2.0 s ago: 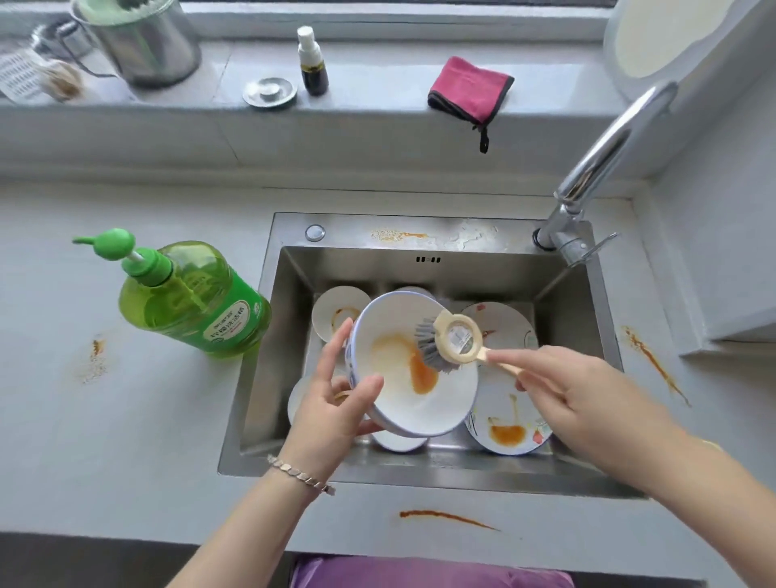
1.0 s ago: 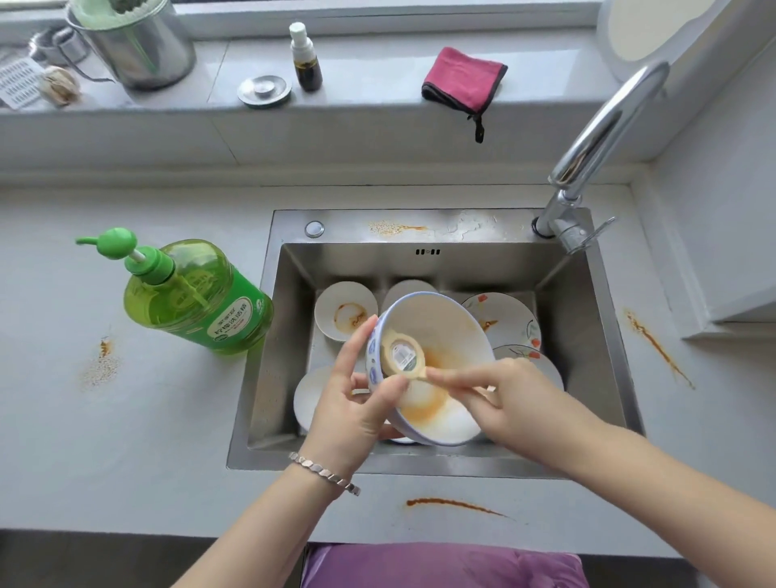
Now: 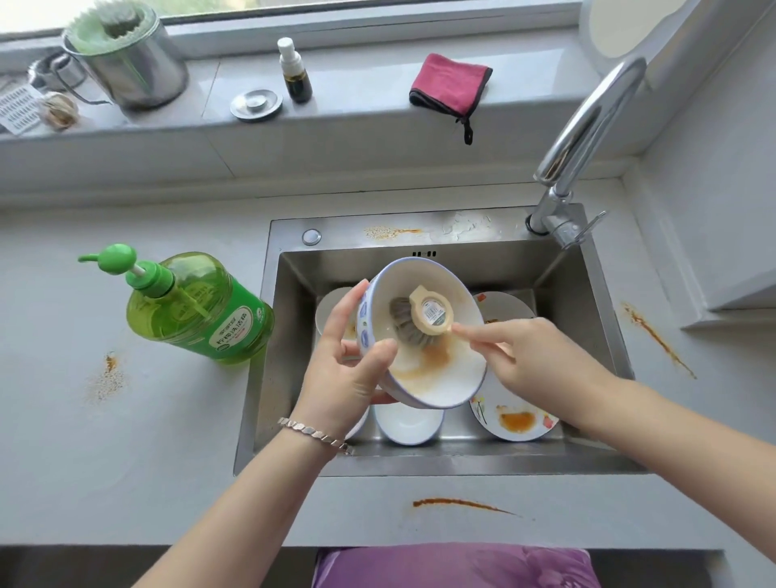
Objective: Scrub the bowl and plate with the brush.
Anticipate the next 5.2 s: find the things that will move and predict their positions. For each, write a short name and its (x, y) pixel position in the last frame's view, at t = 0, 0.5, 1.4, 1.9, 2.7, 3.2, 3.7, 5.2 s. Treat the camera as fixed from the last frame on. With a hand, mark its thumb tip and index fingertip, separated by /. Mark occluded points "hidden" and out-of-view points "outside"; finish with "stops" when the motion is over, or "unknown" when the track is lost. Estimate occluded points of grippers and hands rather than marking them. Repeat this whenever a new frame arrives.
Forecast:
long-handled beige dish brush: (430, 313) (462, 385) (478, 302) (496, 281) (423, 332) (420, 386) (398, 398) (424, 327)
white bowl with blue rim: (422, 333) (427, 387) (417, 377) (424, 329) (387, 339) (401, 371) (397, 363) (412, 360)
left hand: (405, 341)/(378, 282) (406, 381)/(406, 317) (386, 352)/(398, 309) (416, 314)/(388, 273) (357, 340)/(351, 269) (377, 356)/(388, 300) (371, 342)/(376, 287) (384, 349)/(383, 297)
right hand: (472, 339)/(440, 325) (488, 376)/(466, 381) (477, 360)/(478, 328) (473, 353)/(472, 332) (466, 350)/(427, 336) (455, 394)/(417, 391) (447, 414)/(415, 412) (436, 371)/(422, 336)

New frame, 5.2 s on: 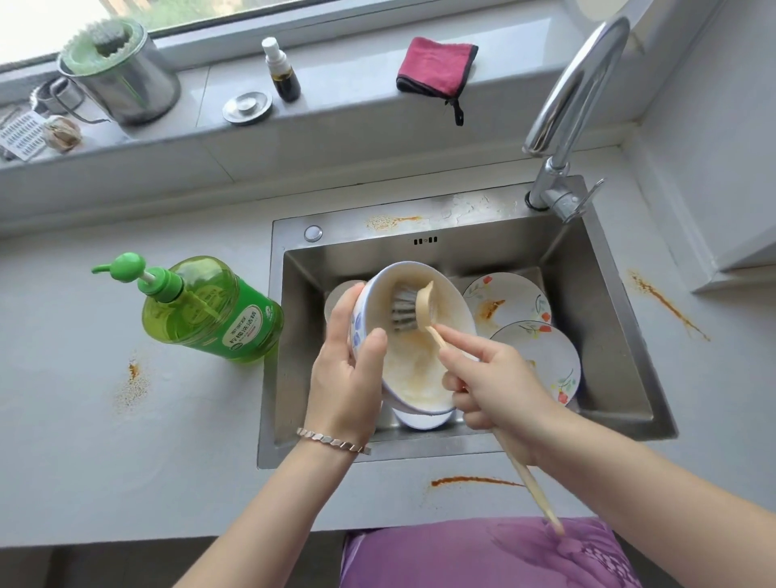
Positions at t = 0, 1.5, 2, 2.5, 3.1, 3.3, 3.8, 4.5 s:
long-handled beige dish brush: (424, 308) (399, 322) (396, 387) (422, 348) (497, 290) (505, 291) (495, 283) (472, 289)
white bowl with blue rim: (412, 338) (419, 337) (400, 346) (417, 389) (418, 348) (425, 357) (426, 343) (425, 364)
left hand: (384, 330)/(379, 280) (373, 322)/(380, 277) (351, 315)/(363, 286) (373, 344)/(387, 326) (358, 336)/(374, 307) (372, 343)/(388, 320) (457, 409)/(455, 398) (427, 388)/(420, 358)
right hand: (439, 349)/(423, 317) (416, 360)/(395, 335) (437, 424)/(404, 398) (517, 375)/(452, 367) (481, 342)/(477, 346) (486, 355)/(480, 352) (466, 329)/(473, 344) (498, 317)/(468, 295)

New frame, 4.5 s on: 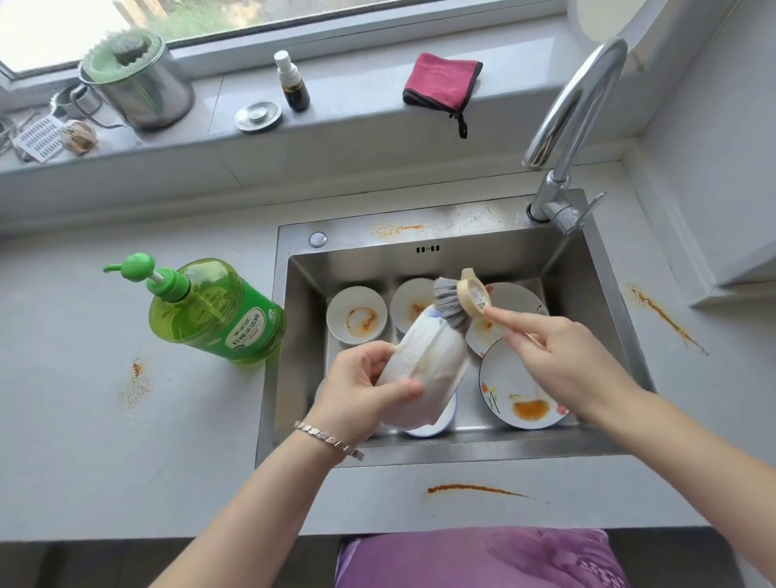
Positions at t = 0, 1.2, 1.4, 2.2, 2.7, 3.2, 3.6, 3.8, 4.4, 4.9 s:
long-handled beige dish brush: (470, 297) (408, 334) (410, 298) (471, 290) (466, 292) (429, 319) (423, 312) (434, 329) (437, 304) (461, 342)
white bowl with blue rim: (423, 369) (367, 315) (378, 323) (389, 323) (384, 296) (360, 283) (355, 277) (358, 278) (382, 329) (391, 349)
left hand: (424, 392)/(418, 363) (363, 292)/(362, 283) (364, 287)/(368, 276) (384, 331)/(383, 293) (361, 296)/(368, 270) (358, 276)/(339, 275) (361, 275)/(338, 277) (362, 272)/(341, 272) (374, 317)/(363, 306) (374, 333)/(368, 317)
right hand: (496, 324)/(466, 303) (461, 385)/(421, 343) (461, 354)/(424, 315) (500, 318)/(475, 294) (487, 323)/(467, 301) (440, 364)/(427, 323) (429, 362)/(419, 320) (443, 371)/(434, 329) (455, 349)/(430, 319) (481, 372)/(461, 346)

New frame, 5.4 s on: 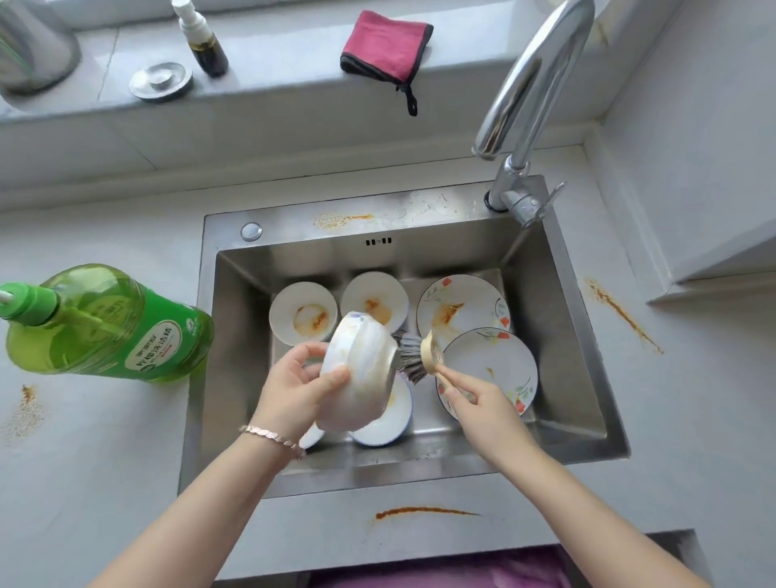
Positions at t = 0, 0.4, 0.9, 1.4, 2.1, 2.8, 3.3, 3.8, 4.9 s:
long-handled beige dish brush: (429, 353) (477, 363) (453, 348) (422, 326) (438, 312) (451, 265) (389, 333) (370, 392) (332, 436)
white bowl with blue rim: (358, 371) (377, 408) (372, 413) (384, 432) (384, 432) (384, 432) (384, 432) (384, 432) hidden
white bowl with blue rim and blue flowers: (375, 301) (375, 301) (375, 301) (375, 301) (357, 275) (286, 326) hidden hidden hidden
left hand: (358, 371)/(342, 356) (377, 409)/(377, 398) (383, 430)/(382, 421) (353, 348)/(339, 338) (352, 340)/(343, 308) (342, 381)/(321, 295) (329, 413)/(303, 331) (302, 403)/(282, 331) (308, 416)/(291, 339)
right hand: (446, 383)/(428, 359) (491, 389)/(475, 369) (472, 374)/(455, 354) (439, 349)/(424, 327) (450, 339)/(438, 316) (449, 347)/(438, 277) (449, 355)/(395, 332) (412, 398)/(372, 385) (374, 451)/(328, 439)

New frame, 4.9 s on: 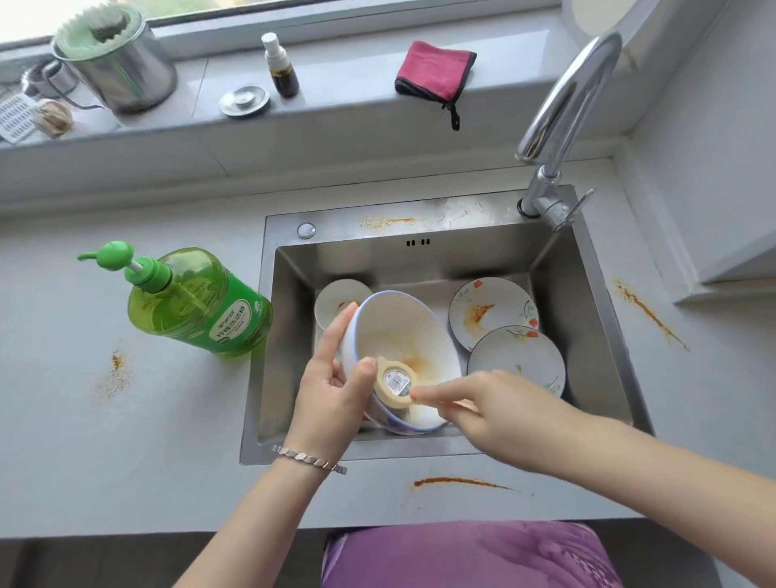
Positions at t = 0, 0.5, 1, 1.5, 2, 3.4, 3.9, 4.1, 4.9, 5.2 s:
long-handled beige dish brush: (395, 383) (413, 414) (417, 406) (437, 364) (458, 298) (408, 372) (397, 399) (421, 392) (454, 360) (433, 351)
white bowl with blue rim and blue flowers: (401, 360) (407, 385) (410, 380) (403, 365) (422, 386) (398, 350) (401, 371) (399, 366) (403, 376) (416, 359)
left hand: (379, 363)/(366, 302) (369, 374)/(377, 321) (373, 356)/(388, 310) (359, 343)/(369, 312) (384, 350)/(408, 321) (374, 341)/(376, 280) (375, 342)/(387, 298) (376, 339)/(383, 295) (368, 344)/(376, 315) (389, 346)/(384, 303)
right hand: (430, 396)/(391, 386) (457, 407)/(425, 412) (453, 400)/(420, 411) (505, 391)/(448, 382) (462, 356)/(459, 306) (436, 382)/(407, 381) (438, 411)/(410, 408) (454, 401)/(422, 400) (498, 374)/(461, 364) (455, 392)/(428, 363)

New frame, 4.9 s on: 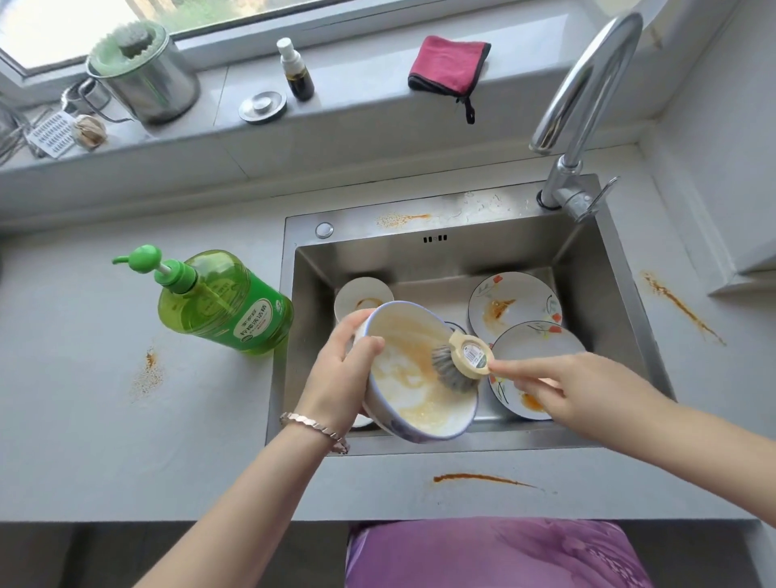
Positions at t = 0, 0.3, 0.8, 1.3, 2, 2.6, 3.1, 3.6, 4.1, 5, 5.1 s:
long-handled beige dish brush: (469, 355) (448, 346) (417, 376) (451, 317) (494, 305) (514, 312) (461, 344) (493, 310) (450, 315) (452, 303) (444, 305)
white bowl with blue rim and blue flowers: (417, 371) (429, 354) (421, 345) (447, 369) (438, 357) (453, 360) (426, 358) (441, 363) (418, 351) (406, 333) (407, 341)
left hand: (383, 340)/(390, 311) (402, 342)/(397, 299) (383, 323)/(389, 291) (395, 328)/(411, 309) (390, 349)/(393, 312) (476, 426)/(472, 421) (428, 370)/(425, 354) (437, 387)/(435, 363) (423, 367)/(418, 343) (398, 312)/(412, 310) (400, 319)/(414, 317)
right hand: (515, 369)/(476, 359) (471, 387)/(443, 358) (449, 401)/(413, 374) (491, 344)/(453, 320) (476, 359)/(477, 322) (493, 349)/(507, 314) (502, 381)/(468, 352) (522, 335)/(492, 310) (491, 351)/(456, 321) (492, 337)/(464, 293) (486, 340)/(453, 301)

